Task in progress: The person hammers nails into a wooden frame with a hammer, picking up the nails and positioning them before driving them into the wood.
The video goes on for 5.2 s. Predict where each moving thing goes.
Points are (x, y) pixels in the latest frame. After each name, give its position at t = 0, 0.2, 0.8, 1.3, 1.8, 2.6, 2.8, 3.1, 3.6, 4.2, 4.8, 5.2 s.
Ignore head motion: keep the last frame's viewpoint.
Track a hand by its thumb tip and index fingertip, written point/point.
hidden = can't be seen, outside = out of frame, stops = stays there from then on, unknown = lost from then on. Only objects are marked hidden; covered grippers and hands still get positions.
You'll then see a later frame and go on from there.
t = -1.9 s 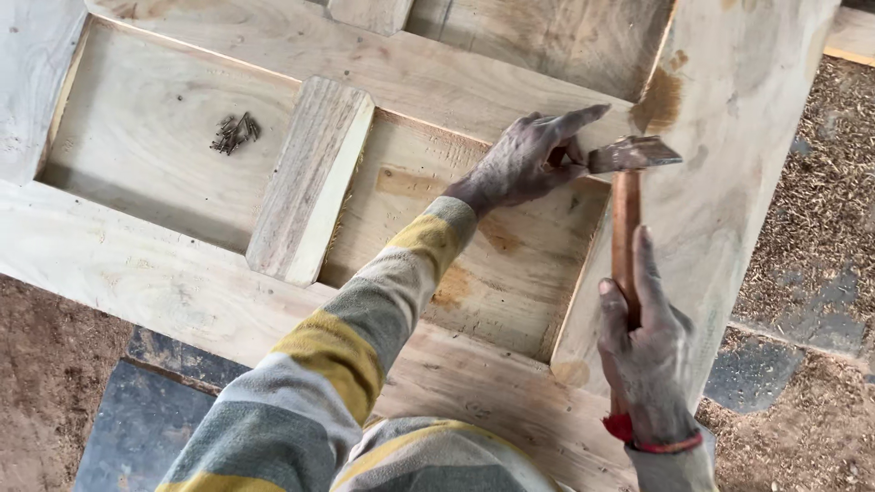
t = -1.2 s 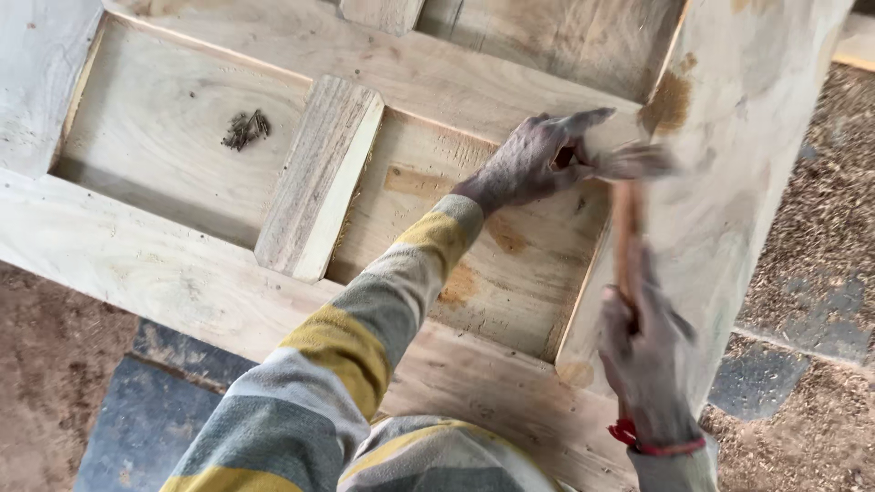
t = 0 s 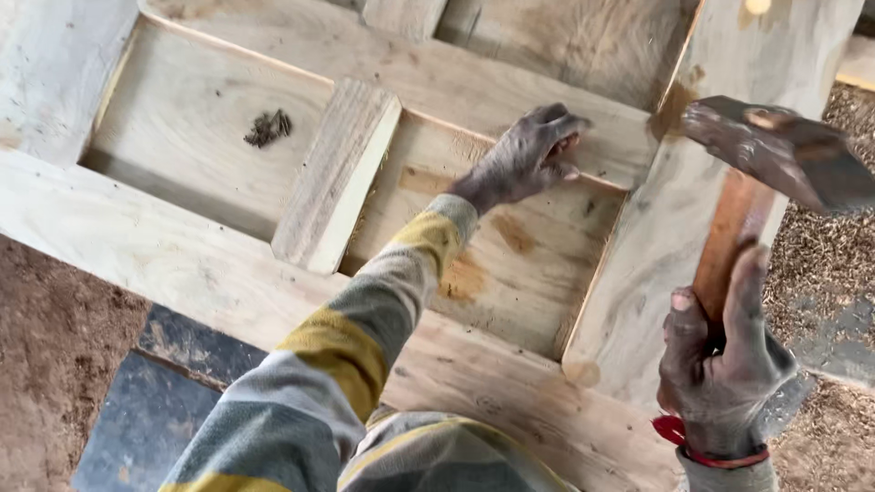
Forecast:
wooden-handled hammer: (738, 225) (633, 221) (754, 229) (648, 226) (637, 233) (512, 247) (486, 255) (484, 250) (485, 247) (483, 243) (435, 147) (429, 145)
left hand: (576, 180)/(589, 129) (578, 186)/(590, 133) (586, 183)/(597, 135) (590, 186)/(600, 133) (562, 189)/(575, 148) (283, 139)/(276, 134) (273, 122)/(267, 120) (335, 107)/(343, 100) (435, 114)/(439, 110) (434, 113)/(435, 108) (428, 123)/(443, 70) (435, 121)/(444, 65)
right hand: (695, 296)/(745, 256) (638, 285)/(664, 226) (706, 303)/(766, 264) (645, 289)/(667, 239) (636, 287)/(654, 228) (499, 306)/(529, 264) (471, 313)/(505, 263) (468, 310)/(505, 261) (467, 306)/(504, 258) (466, 301)/(504, 251) (424, 210)/(453, 155) (424, 207)/(439, 159)

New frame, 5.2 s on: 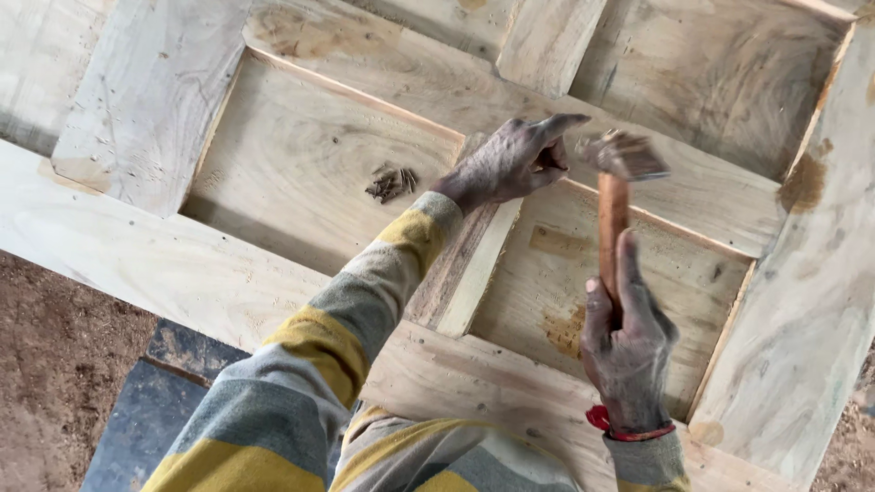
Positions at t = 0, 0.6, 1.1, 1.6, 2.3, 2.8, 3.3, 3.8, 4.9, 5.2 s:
wooden-handled hammer: (614, 223) (611, 212) (613, 202) (658, 218) (619, 223) (599, 303) (593, 313) (565, 326) (564, 338) (557, 322)
small nail: hidden hidden hidden hidden hidden hidden hidden (491, 221) (508, 238) (504, 241)
left hand: (557, 169)/(580, 116) (547, 170)/(565, 108) (544, 152)/(572, 107) (547, 155)/(572, 120) (544, 155)/(572, 129) (409, 203)/(413, 184) (418, 198)/(415, 191) (494, 215)/(498, 207) (506, 236)/(507, 227) (501, 244)/(502, 232)
right hand: (599, 283)/(635, 243) (605, 272)/(635, 224) (607, 279)/(630, 226) (629, 281)/(664, 229) (626, 287)/(650, 231) (585, 358)/(624, 309) (571, 363)/(615, 316) (543, 376)/(585, 338) (561, 376)/(576, 327) (528, 368)/(574, 320)

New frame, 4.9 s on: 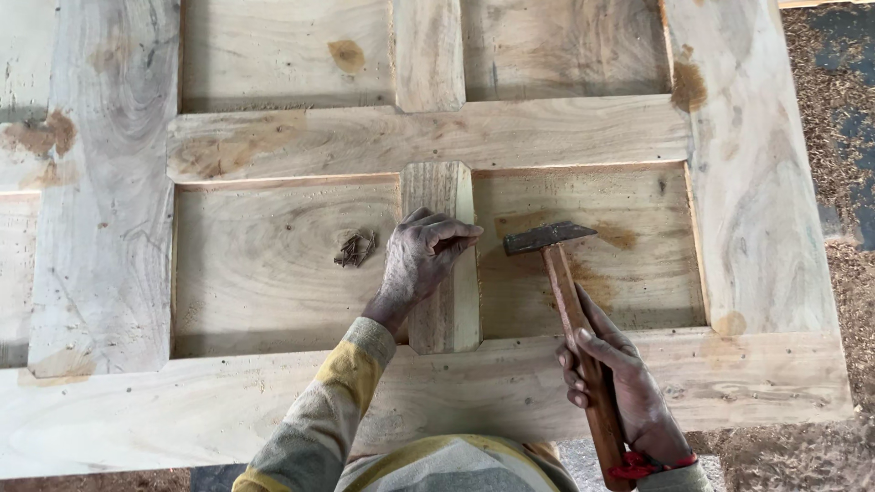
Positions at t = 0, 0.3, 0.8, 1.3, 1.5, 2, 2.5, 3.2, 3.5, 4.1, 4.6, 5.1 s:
wooden-handled hammer: (567, 303) (554, 291) (518, 278) (547, 270) (560, 279) (516, 279) (522, 283) (530, 293) (588, 291) (632, 291) (679, 293) (792, 281)
left hand: (478, 240)/(475, 232) (477, 249)/(473, 240) (473, 248)/(468, 206) (466, 252)/(459, 208) (453, 263)/(438, 201) (400, 239)/(389, 213) (376, 241)/(367, 227) (365, 242)/(356, 246) (365, 259)/(357, 256) (347, 259)/(341, 258) (343, 264)/(338, 272) (623, 247)/(614, 249)
right hand: (580, 335)/(573, 291) (550, 341)/(567, 284) (523, 345)/(531, 293) (537, 348)/(566, 291) (551, 337)/(585, 295) (546, 341)/(548, 313) (526, 346)/(543, 289) (525, 359)/(545, 304) (577, 353)/(609, 297) (626, 349)/(655, 294) (679, 351)/(698, 293) (780, 337)/(809, 280)

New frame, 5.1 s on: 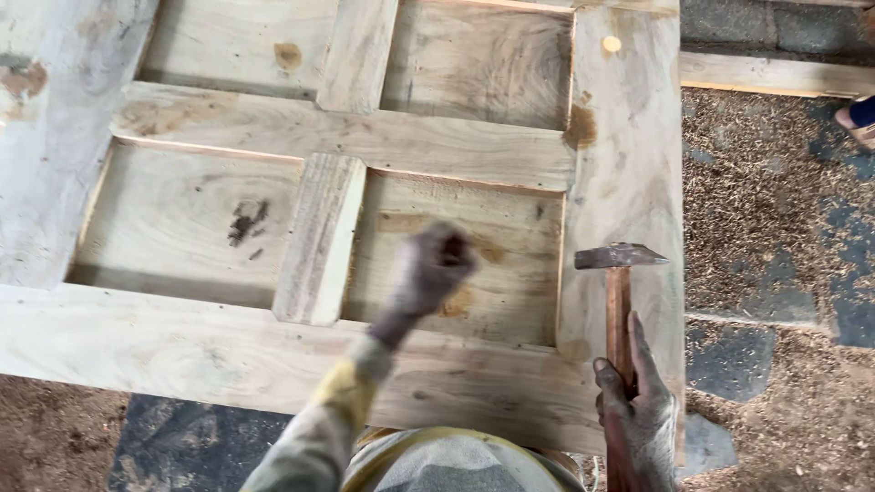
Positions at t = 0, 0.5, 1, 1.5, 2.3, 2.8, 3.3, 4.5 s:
wooden-handled hammer: (618, 314) (634, 320) (626, 304) (595, 288) (603, 279) (585, 282) (598, 277) (532, 327)
left hand: (471, 254)/(463, 255) (552, 255)/(545, 253) (555, 270)/(550, 253) (551, 270)/(545, 260) (547, 296)/(522, 252) (552, 297)/(524, 253) (558, 294)/(528, 238) (521, 256)/(501, 214)
right hand: (596, 366)/(635, 317) (620, 369)/(650, 316) (617, 361)/(649, 305) (606, 354)/(618, 299) (625, 353)/(635, 304) (603, 349)/(608, 294) (612, 348)/(619, 303) (548, 345)/(537, 315)

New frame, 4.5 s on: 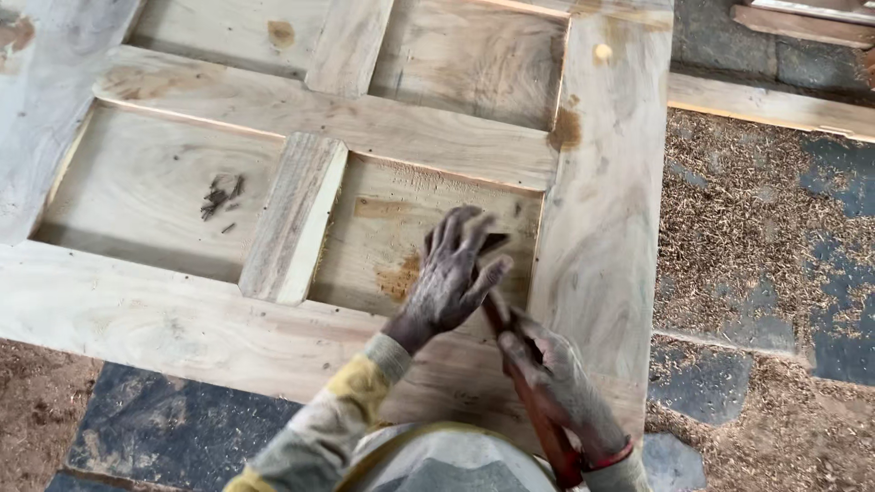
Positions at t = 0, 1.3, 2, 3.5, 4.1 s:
wooden-handled hammer: (503, 328) (493, 348) (493, 356) (493, 330) (512, 270)
left hand: (496, 253)/(481, 208) (486, 288)/(493, 253) (481, 284)/(489, 252) (240, 163)/(235, 164) (374, 40)/(374, 30)
right hand: (517, 347)/(511, 317) (576, 251)/(581, 254) (666, 295)/(661, 301) (475, 367)/(456, 364) (488, 315)/(504, 306)

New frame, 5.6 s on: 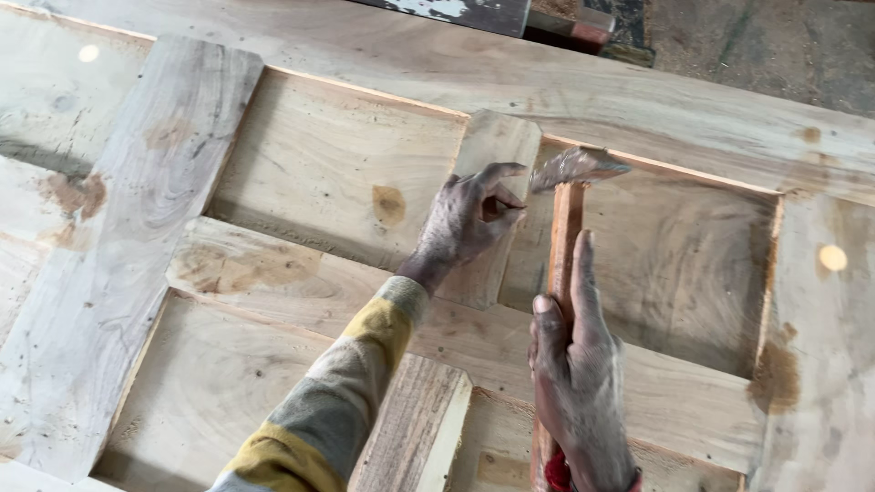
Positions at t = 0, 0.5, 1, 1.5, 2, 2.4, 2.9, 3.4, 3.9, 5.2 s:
wooden-handled hammer: (565, 246) (544, 258) (553, 266) (580, 246) (626, 249) (570, 247) (584, 399) (614, 487) outside outside
left hand: (522, 214)/(524, 171) (518, 214)/(518, 178) (476, 197)/(479, 150) (465, 193)/(478, 156) (467, 189)/(478, 157) (469, 190)/(478, 159) (422, 256)/(438, 241) (342, 450)/(338, 426) (358, 441)/(351, 431) (524, 324)/(529, 318)
right hand: (548, 302)/(594, 238) (531, 301)/(575, 249) (533, 301)/(575, 245) (552, 306)/(589, 250) (570, 325)/(624, 277) (538, 316)/(572, 269) (563, 437)/(604, 376) outside/(630, 458) outside/(639, 485) outside/(701, 475)

